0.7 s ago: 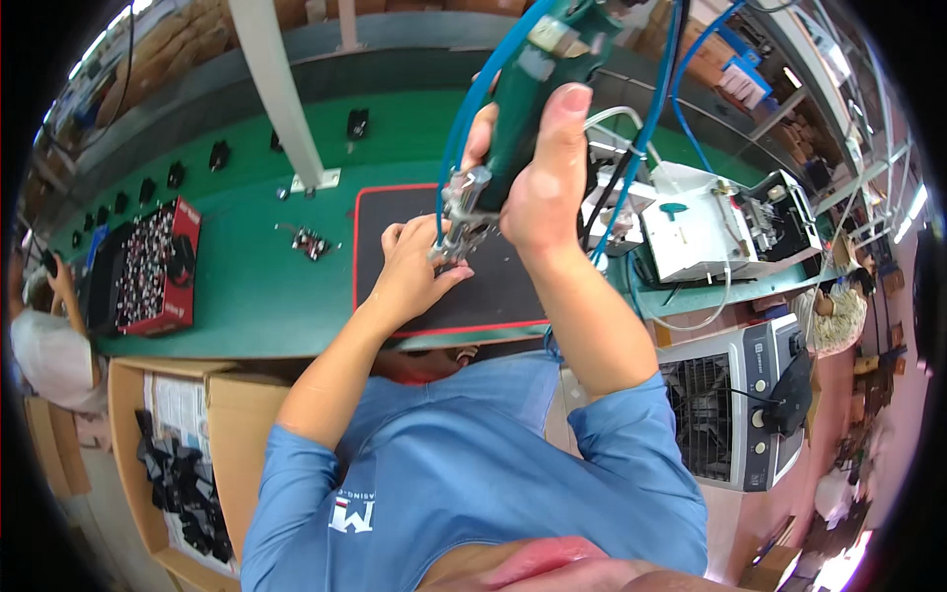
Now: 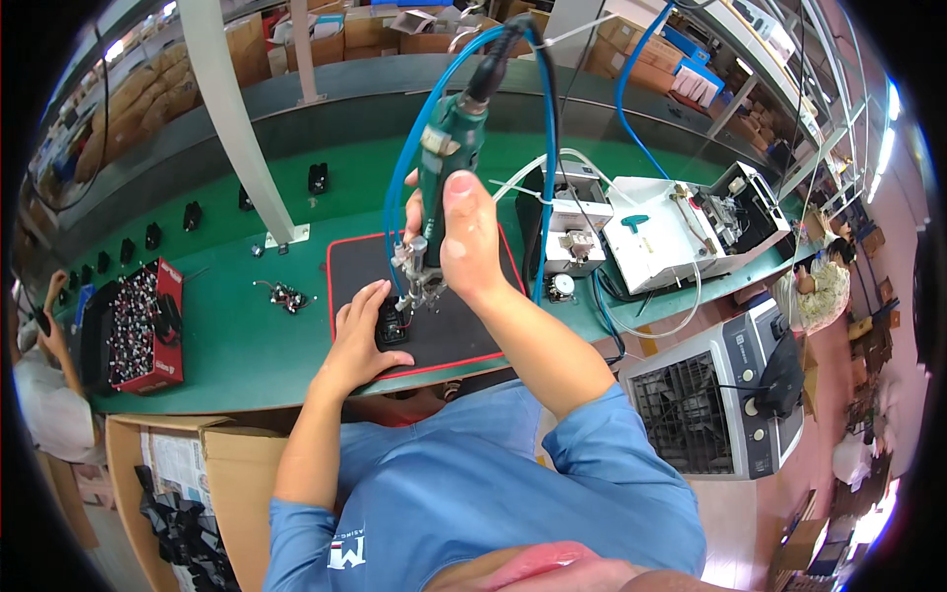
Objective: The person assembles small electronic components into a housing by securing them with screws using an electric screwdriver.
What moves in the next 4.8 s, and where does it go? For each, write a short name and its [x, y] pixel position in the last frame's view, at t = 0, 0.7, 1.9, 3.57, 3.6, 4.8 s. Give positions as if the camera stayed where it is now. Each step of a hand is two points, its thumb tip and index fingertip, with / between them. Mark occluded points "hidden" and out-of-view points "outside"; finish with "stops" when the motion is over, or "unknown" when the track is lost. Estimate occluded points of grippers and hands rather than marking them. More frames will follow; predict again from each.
green electric screwdriver: [448, 170] [392, 212] [463, 141] [476, 131] stops
black plastic housing: [392, 326] [394, 329] [395, 323] [336, 188] stops
left hand: [411, 366]/[387, 284] [423, 352]/[396, 294] [421, 350]/[401, 288] [178, 524]/[159, 506] [178, 524]/[160, 508] [158, 469]/[136, 459]
right hand: [455, 172]/[413, 171] [471, 120]/[371, 145] [574, 55]/[471, 33] [306, 321]/[297, 292] [291, 299]/[283, 272] [294, 286]/[288, 282]

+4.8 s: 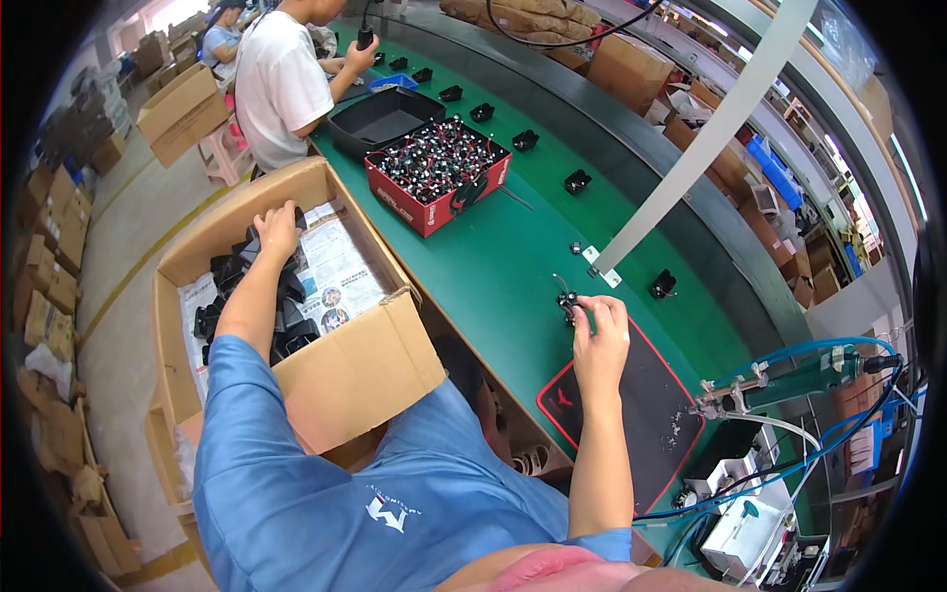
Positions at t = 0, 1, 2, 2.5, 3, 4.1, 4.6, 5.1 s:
black plastic housing: [294, 221] [584, 367] [590, 404] [581, 396] [578, 389] [572, 400] stops
small wired electronic component: [570, 306] [595, 440] [607, 450] [588, 440] [588, 420] hidden hidden [585, 417]
left hand: [296, 232]/[290, 205] [588, 351]/[610, 345] [588, 435]/[612, 375] [577, 429]/[601, 373] [568, 415]/[603, 369] [567, 418]/[609, 390] [565, 423]/[613, 389] [562, 429]/[614, 381]
right hand: [583, 309]/[585, 302] [598, 451]/[603, 443] [602, 456]/[613, 450] [583, 448]/[591, 442] [581, 424]/[594, 421] [570, 421]/[578, 413] [569, 417]/[581, 407] [572, 425]/[580, 424]

